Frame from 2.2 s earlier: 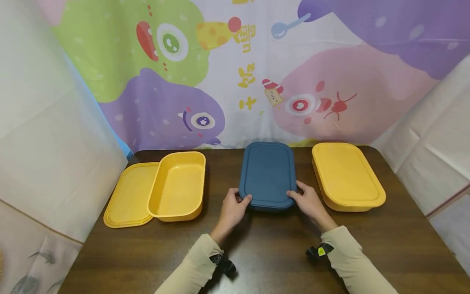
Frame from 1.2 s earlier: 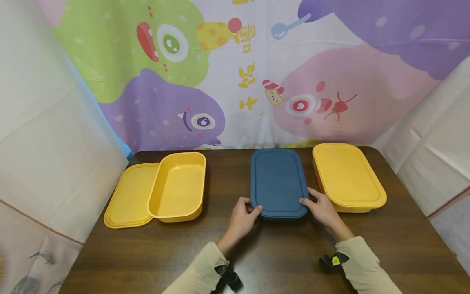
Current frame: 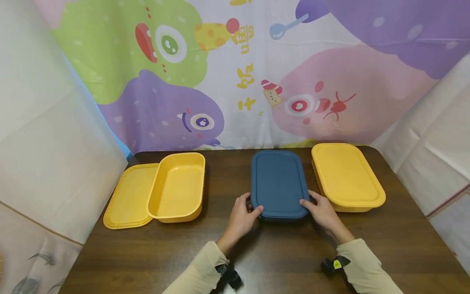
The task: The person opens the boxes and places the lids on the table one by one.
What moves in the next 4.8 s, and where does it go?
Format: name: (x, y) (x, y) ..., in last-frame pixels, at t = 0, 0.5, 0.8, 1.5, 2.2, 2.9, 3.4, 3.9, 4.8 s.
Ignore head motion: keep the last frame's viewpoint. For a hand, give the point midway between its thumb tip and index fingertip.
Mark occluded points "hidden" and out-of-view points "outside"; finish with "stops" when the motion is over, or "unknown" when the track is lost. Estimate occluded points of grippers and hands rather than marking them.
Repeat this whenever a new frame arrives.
left hand: (253, 197) (255, 194) (265, 194) (286, 206) (290, 212) stops
right hand: (297, 192) (297, 192) (297, 192) (296, 192) (296, 192) (297, 194) (298, 198) (296, 204) (292, 203)

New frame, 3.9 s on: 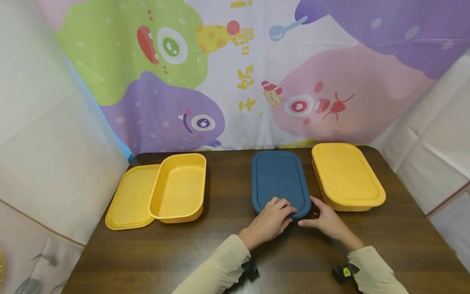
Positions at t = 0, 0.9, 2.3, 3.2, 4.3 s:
dark blue lid: (281, 184) (281, 183) (281, 181) (278, 172) (264, 161)
left hand: (290, 212) (289, 212) (289, 208) (282, 198) (261, 184)

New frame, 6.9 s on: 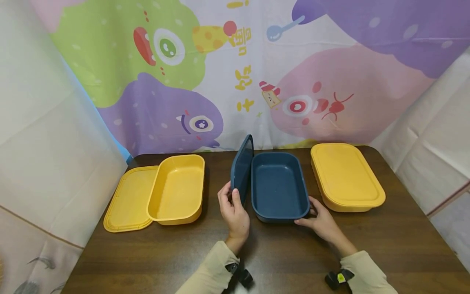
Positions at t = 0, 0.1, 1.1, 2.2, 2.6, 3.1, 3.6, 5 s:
dark blue lid: (242, 170) (242, 170) (240, 175) (236, 176) (235, 175) (235, 176) (233, 177) (231, 178)
left hand: (232, 183) (232, 183) (233, 189) (227, 194) (226, 196) (224, 197) (221, 198) (216, 205)
right hand: (294, 204) (294, 204) (294, 204) (294, 203) (295, 201) (297, 200) (297, 198) (295, 195)

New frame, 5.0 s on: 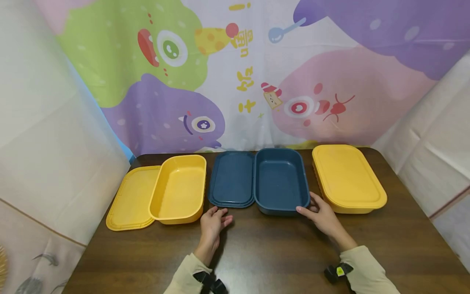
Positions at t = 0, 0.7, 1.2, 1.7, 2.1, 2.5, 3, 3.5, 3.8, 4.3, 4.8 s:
left hand: (218, 205) (232, 201) (238, 199) (248, 194) (262, 193) (280, 192) (302, 196) (315, 203) (319, 206) (321, 208) (322, 204)
right hand: (296, 195) (298, 198) (300, 205) (305, 204) (316, 198) (328, 191) (342, 187) (353, 186) (360, 184) (369, 185) (371, 187)

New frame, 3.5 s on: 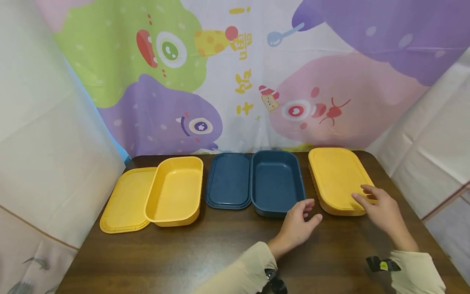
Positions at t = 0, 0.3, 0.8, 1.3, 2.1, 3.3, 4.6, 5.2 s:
left hand: (312, 205) (315, 208) (318, 210) (319, 206) (323, 205) (321, 204) (310, 208) (310, 205)
right hand: (349, 188) (355, 186) (364, 187) (365, 189) (363, 192) (362, 193) (355, 198) (356, 196)

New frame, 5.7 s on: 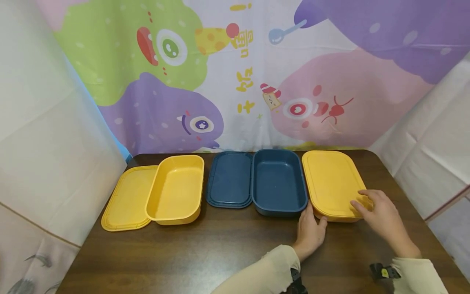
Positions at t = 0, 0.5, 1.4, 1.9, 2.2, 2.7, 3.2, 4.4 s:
right hand: (346, 194) (330, 199) (324, 209) (322, 211) (323, 212) (323, 211) (325, 209) (332, 200)

